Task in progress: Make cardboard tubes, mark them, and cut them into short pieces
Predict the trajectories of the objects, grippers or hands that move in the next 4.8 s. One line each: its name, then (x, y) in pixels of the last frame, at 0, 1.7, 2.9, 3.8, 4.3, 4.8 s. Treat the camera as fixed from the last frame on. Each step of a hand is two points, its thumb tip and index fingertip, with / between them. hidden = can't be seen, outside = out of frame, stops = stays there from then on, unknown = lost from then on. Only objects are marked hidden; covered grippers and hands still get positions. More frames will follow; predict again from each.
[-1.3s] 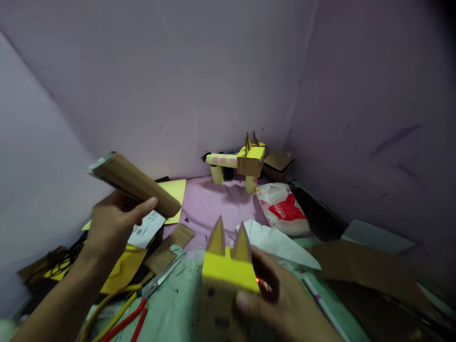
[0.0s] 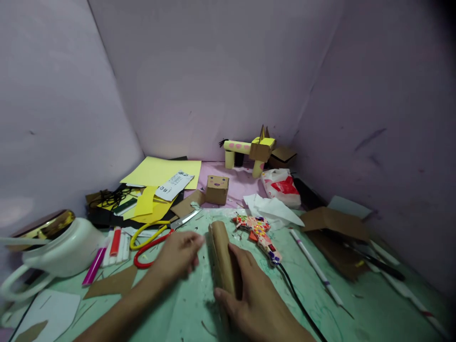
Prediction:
long cardboard tube: (224, 261) (216, 270) (216, 270) (216, 270) (224, 281) (220, 271)
cardboard piece with white label: (187, 204) (215, 260) (218, 269) (204, 228) (216, 239) (217, 241)
left hand: (207, 233)/(203, 240) (210, 248)/(214, 245) (215, 248)/(211, 264) (204, 229)/(188, 246) (216, 238)/(201, 253) (213, 238)/(202, 254)
right hand: (220, 293)/(224, 244) (220, 253)/(209, 248) (213, 246)/(226, 273) (230, 250)/(233, 237) (229, 288)/(233, 281) (229, 293)/(232, 285)

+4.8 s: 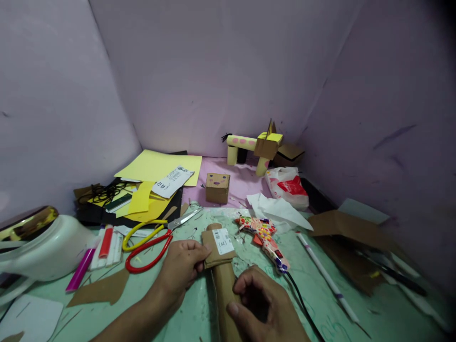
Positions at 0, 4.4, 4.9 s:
long cardboard tube: (224, 285) (226, 270) (224, 268)
cardboard piece with white label: (218, 246) (157, 203) (157, 203)
black pen: (399, 276) outside (338, 267)
white marker with purple bands: (327, 277) (327, 277) (316, 261)
right hand: (232, 308)/(235, 298) outside/(403, 327) (327, 282)/(339, 295)

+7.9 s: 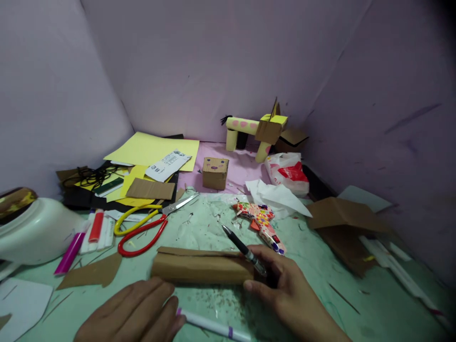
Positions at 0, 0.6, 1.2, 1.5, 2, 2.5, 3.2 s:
long cardboard tube: (203, 267) (207, 261) (206, 250) (210, 250) (214, 248) (218, 249) (214, 249)
black pen: (246, 252) (246, 246) (254, 233) (253, 228) (251, 228) stops
white marker with purple bands: (212, 326) (212, 326) (206, 267) (216, 253) (221, 251) (223, 249) (215, 250)
left hand: (178, 306)/(181, 303) (186, 272)/(200, 255) (187, 274)/(205, 263) (203, 259)/(214, 249) (203, 259)/(218, 249) (197, 256)/(219, 246) (204, 251)/(216, 246)
right hand: (246, 283)/(237, 256) (245, 267)/(238, 243) (247, 251)/(239, 237) (246, 254)/(239, 235) (246, 254)/(241, 232) (247, 253)/(240, 229) (242, 252)/(243, 249)

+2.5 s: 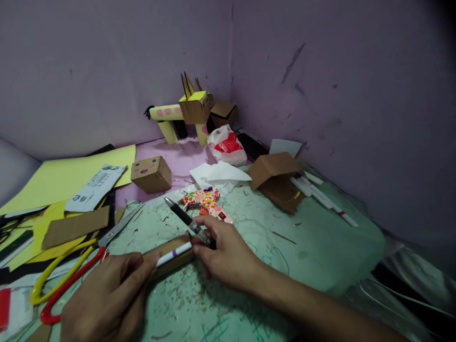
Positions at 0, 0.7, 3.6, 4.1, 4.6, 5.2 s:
long cardboard tube: (160, 261) (151, 265) (140, 260) (141, 260) (141, 261) (146, 259)
black pen: (190, 222) (186, 224) hidden hidden hidden (172, 212)
white marker with purple bands: (162, 259) (146, 269) (143, 269) (143, 270) (144, 270) (148, 270)
left hand: (140, 279)/(159, 258) (140, 274)/(153, 261) (128, 267)/(141, 270) (130, 265)/(144, 269) (129, 268)/(146, 270) (134, 269)/(148, 273)
right hand: (194, 247)/(181, 227) (183, 252)/(187, 246) unknown

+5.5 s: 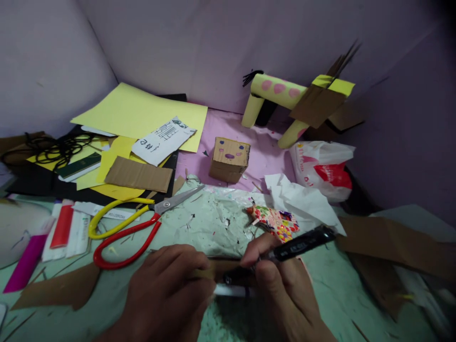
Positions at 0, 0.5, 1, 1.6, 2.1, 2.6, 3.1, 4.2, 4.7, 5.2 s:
long cardboard tube: (215, 271) (216, 270) (217, 270) (219, 273) (215, 278) (192, 284) (180, 288) (178, 277) stops
black pen: (282, 253) (283, 255) (286, 257) (359, 291) (304, 311) (289, 330) (267, 324) (232, 279) (235, 288) (236, 287)
white marker with purple bands: (219, 290) (219, 290) (219, 290) (220, 288) (210, 291) (158, 281) (161, 283) (159, 280) (163, 280) (161, 285)
left hand: (199, 279)/(213, 292) (201, 280)/(215, 289) (199, 284)/(214, 290) (202, 278)/(209, 280) (182, 288)/(199, 295) (138, 282)/(145, 283) (146, 277)/(156, 284) (129, 270)/(135, 272) (131, 278)/(135, 276) (129, 284)/(129, 287)
right hand: (261, 257)/(241, 266) (261, 263)/(241, 266) (265, 269)/(242, 268) (331, 275)/(297, 254) (270, 281)/(264, 273) (257, 288)/(253, 283) (242, 284)/(234, 284) (217, 285)/(212, 283) (219, 281)/(212, 284) (220, 280)/(214, 284)

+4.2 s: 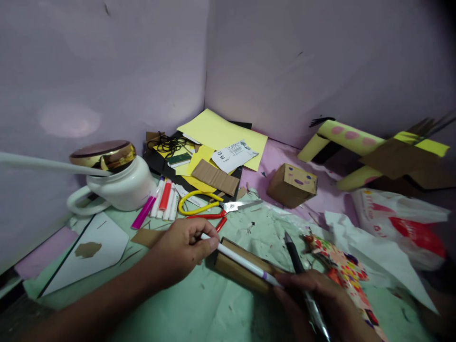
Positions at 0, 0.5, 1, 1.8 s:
long cardboard tube: (244, 267) (246, 267) (247, 268) (274, 281)
black pen: (305, 287) (309, 296) (308, 297) outside
left hand: (220, 241)/(215, 247) (218, 248)/(215, 250) (214, 253)/(214, 255) (209, 248)/(206, 250)
right hand: (283, 289)/(286, 282) (286, 286)/(287, 283) (286, 285)/(285, 285) (352, 309)/(373, 307)

